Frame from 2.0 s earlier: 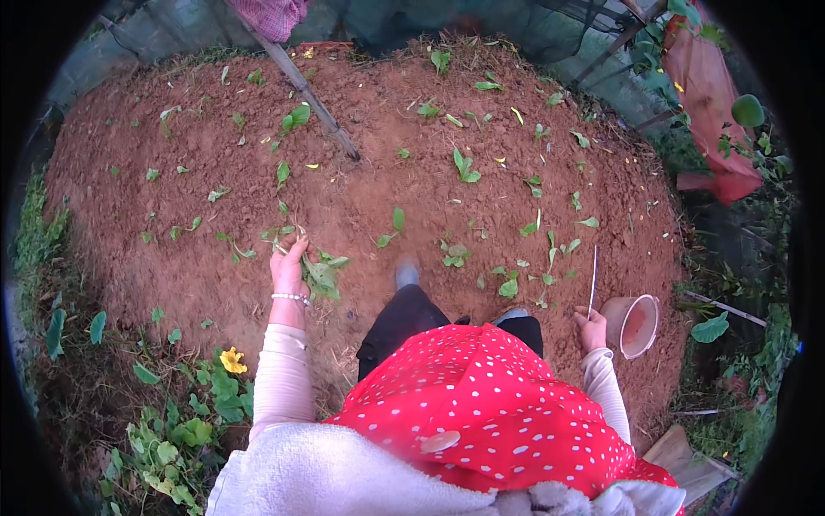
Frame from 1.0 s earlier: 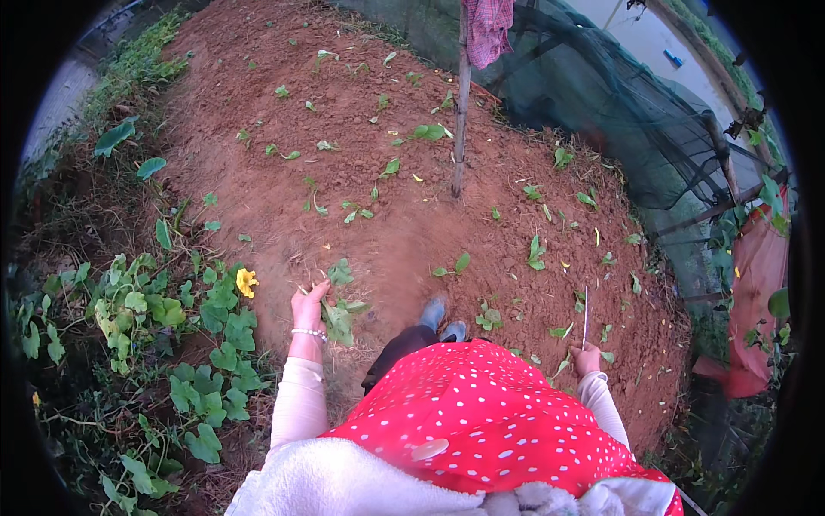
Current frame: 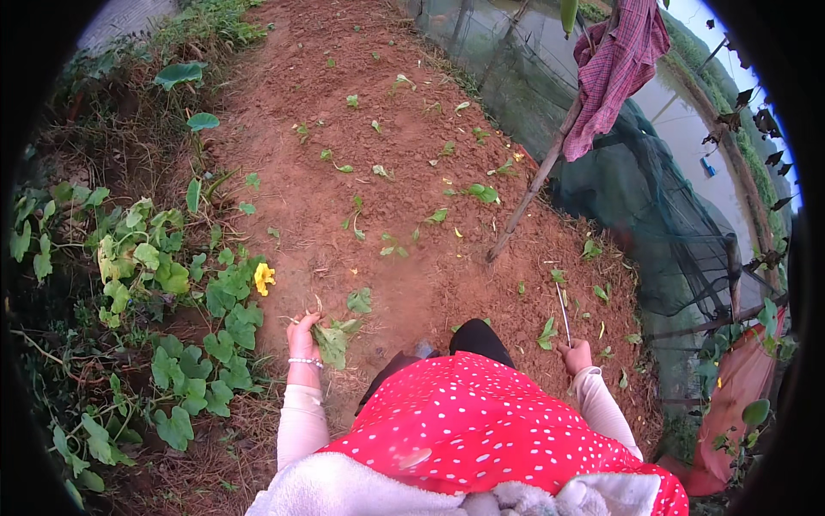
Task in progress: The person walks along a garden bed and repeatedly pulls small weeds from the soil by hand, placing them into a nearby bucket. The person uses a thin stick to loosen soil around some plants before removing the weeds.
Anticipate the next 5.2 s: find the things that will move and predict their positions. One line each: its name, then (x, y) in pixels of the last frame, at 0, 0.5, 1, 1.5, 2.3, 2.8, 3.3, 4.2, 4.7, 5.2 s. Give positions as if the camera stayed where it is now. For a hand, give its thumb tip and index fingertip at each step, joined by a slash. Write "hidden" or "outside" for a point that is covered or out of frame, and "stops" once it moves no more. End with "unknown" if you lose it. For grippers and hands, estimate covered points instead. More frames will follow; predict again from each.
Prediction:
thin stick: (563, 315) (540, 270) (532, 263) (532, 227) hidden hidden (515, 241) (485, 188) (466, 159) (370, 95)
bunch of leafy seedlings: (329, 341) (316, 352) (316, 303) (324, 259) (299, 259) (297, 267) (290, 256) (288, 211) (316, 190) (359, 194)
left hand: (315, 315)/(313, 311) (300, 326)/(296, 322) (308, 258)/(305, 253) (315, 206)/(309, 204) (284, 200)/(281, 196) (291, 193)/(289, 193) (291, 181)/(287, 181) (299, 142)/(296, 143) (321, 125)/(321, 124) (353, 124)/(354, 122)
right hand: (559, 345)/(562, 350) (549, 295)/(552, 296) (544, 276)/(545, 282) (539, 240)/(539, 240) (517, 207)/(516, 204) (520, 236)/(522, 238) (522, 244)/(524, 249) (525, 259)/(526, 263) (465, 182)/(465, 183) (359, 112)/(360, 114)

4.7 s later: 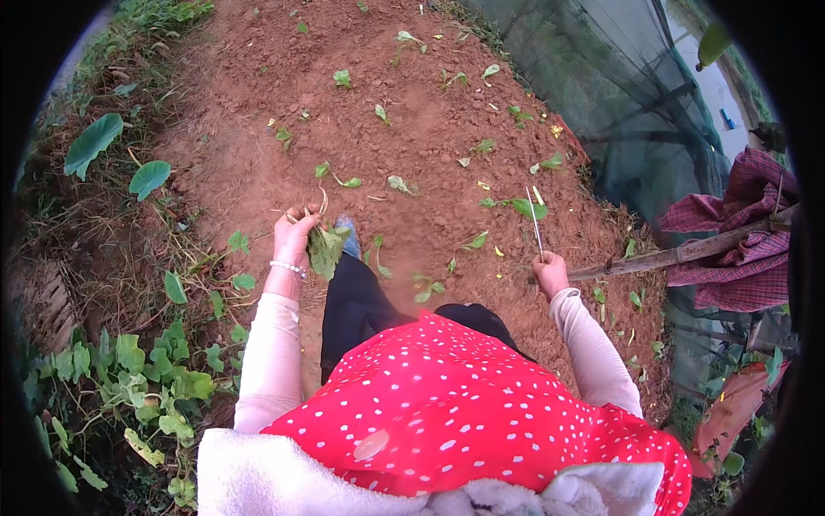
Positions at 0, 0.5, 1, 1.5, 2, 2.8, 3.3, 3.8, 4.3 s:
thin stick: (535, 224) (389, 132) (503, 139) (466, 183) (461, 213) hidden hidden hidden hidden
bunch of leafy seedlings: (324, 243) (379, 234) (355, 223) (359, 215) stops
green seedling with long root: hidden hidden (475, 167) (435, 221) (416, 217) (385, 188) (379, 184) (387, 189) (395, 197)
left hand: (317, 215)/(316, 208) (368, 190)/(368, 182) (349, 188)/(337, 172) (435, 234)/(440, 217) (413, 219)/(414, 218) (384, 192)/(383, 188) (378, 188)/(375, 184) (386, 191)/(384, 188) (392, 199)/(391, 197)
right hand: (532, 263)/(532, 263) (376, 175)/(378, 174) (478, 178)/(480, 179) (447, 214)/(448, 213) (465, 229)/(463, 239) (434, 171)/(436, 169) (445, 160)/(447, 159) (455, 185)/(456, 186) (439, 184)/(441, 185)

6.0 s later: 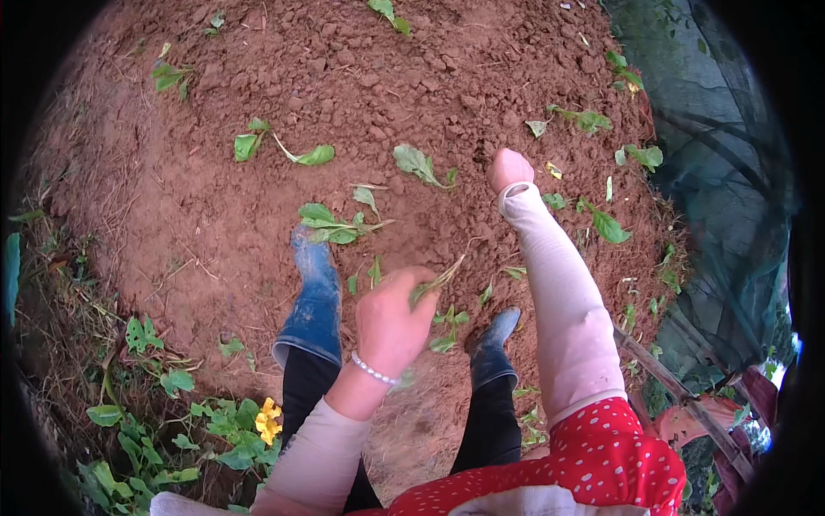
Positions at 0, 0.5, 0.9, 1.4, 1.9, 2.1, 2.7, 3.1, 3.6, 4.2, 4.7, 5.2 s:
thin stick: hidden hidden hidden hidden (463, 344) (475, 337) (481, 340) (483, 339) (489, 337) stops
green seedling with long root: (437, 281) (440, 284) (441, 284) (453, 286) (463, 219) (469, 191) (478, 177) (476, 193) (484, 192) stops
left hand: (430, 293)/(426, 278) (434, 295)/(430, 281) (437, 296)/(432, 282) (445, 296)/(443, 282) (452, 222)/(443, 214) (460, 192)/(450, 182) (466, 173)/(454, 166) (471, 185)/(453, 175) (472, 151)/(487, 142) (469, 147)/(469, 134) (460, 146)/(461, 146) (498, 166)/(502, 163)
right hand: (492, 169)/(495, 170) (496, 177)/(499, 174) (485, 173)/(487, 172) (510, 217)/(512, 210) (474, 364)/(473, 354) (481, 358)/(481, 349) (491, 367)/(489, 356) (492, 365)/(490, 354) (498, 363)/(496, 352) (498, 361)/(497, 350) stops

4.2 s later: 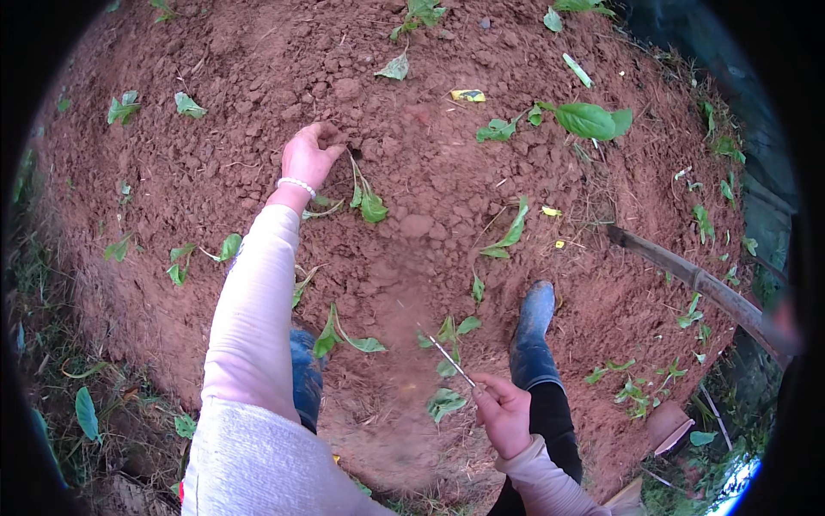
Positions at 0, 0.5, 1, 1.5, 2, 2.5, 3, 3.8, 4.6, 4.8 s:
thin stick: (451, 360) (454, 358) (456, 356) (464, 352) (476, 346) (524, 323) (500, 321) (424, 361) (505, 325) (542, 318)
left hand: (340, 147)/(334, 134) (337, 152)/(342, 150) (380, 143)/(387, 136) (392, 159)/(389, 160) (369, 152)/(368, 144) (413, 228)/(408, 219) (377, 188)/(364, 182) (442, 363)/(439, 360) (466, 268)/(466, 240) (455, 274)/(445, 257)
right hand: (474, 393)/(471, 378) (475, 389)/(473, 375) (481, 388)/(477, 373) (487, 383)/(484, 371) (498, 379)/(495, 366) (533, 362)/(523, 359) (518, 370)/(507, 364) (454, 395)/(450, 397) (525, 373)/(513, 378) (550, 368)/(537, 371)

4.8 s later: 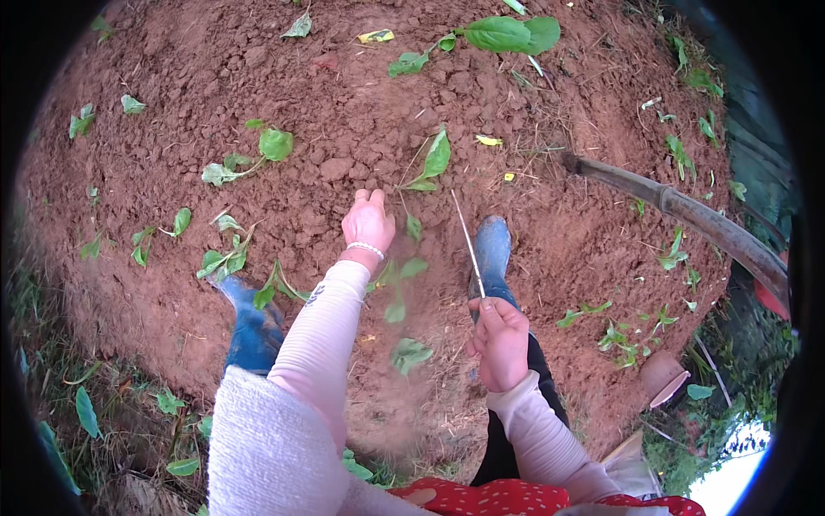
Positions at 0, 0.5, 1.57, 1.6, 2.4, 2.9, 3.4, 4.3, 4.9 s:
thin stick: (469, 248) (471, 243) (485, 237) (487, 236) (496, 234) (492, 238) (485, 240) stops
left hand: (387, 215)/(376, 199) (381, 210)/(385, 189) (379, 196)/(378, 182) (379, 180)/(377, 165) (341, 193)/(324, 171) (450, 209)/(441, 202) (427, 183)/(418, 181) (411, 192)/(401, 196) (385, 244)/(378, 239)
right hand: (485, 304)/(470, 308) (488, 300)/(473, 303) (501, 299)/(486, 300) (501, 299)/(487, 300) (509, 296)/(493, 298) (508, 302)/(492, 302) (504, 303)/(488, 307) (497, 302)/(481, 305) (488, 298)/(473, 300)

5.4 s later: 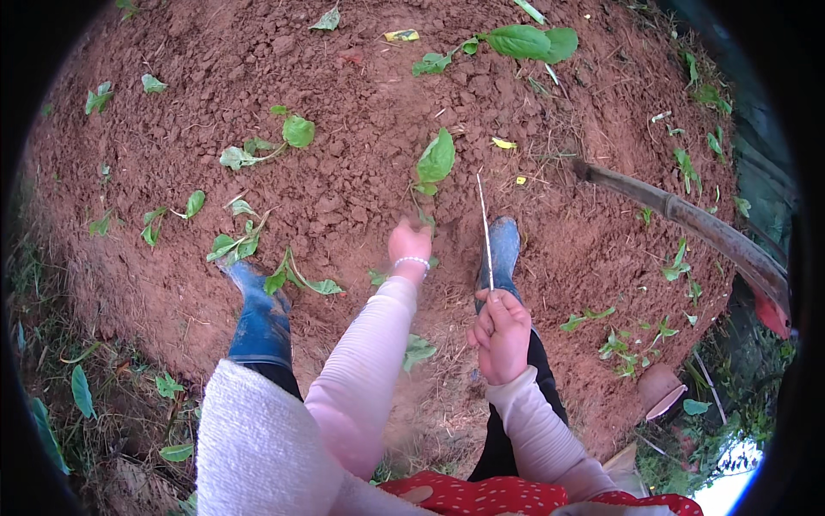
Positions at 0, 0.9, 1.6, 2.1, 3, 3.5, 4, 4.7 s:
thin stick: (486, 233) (430, 237) (407, 243) (392, 243) (382, 237) (277, 199) (176, 198) (226, 201)
small green seedling: (242, 208) (242, 208) (256, 224) (265, 349) (230, 285) (181, 291) (170, 291) (164, 331)
left hand: (429, 226)/(419, 225) (267, 232)/(257, 220) (251, 224)/(249, 222) (230, 321)/(237, 317) (229, 295)/(225, 286) (182, 295)/(179, 288) (170, 295)/(168, 286) (161, 323)/(162, 323)
right hand: (493, 295)/(481, 295) (449, 296)/(437, 299) (429, 295)/(418, 299) (420, 292)/(411, 297) (401, 272)/(404, 260) (305, 226)/(313, 213) (181, 204)/(186, 193) (245, 235)/(253, 222)

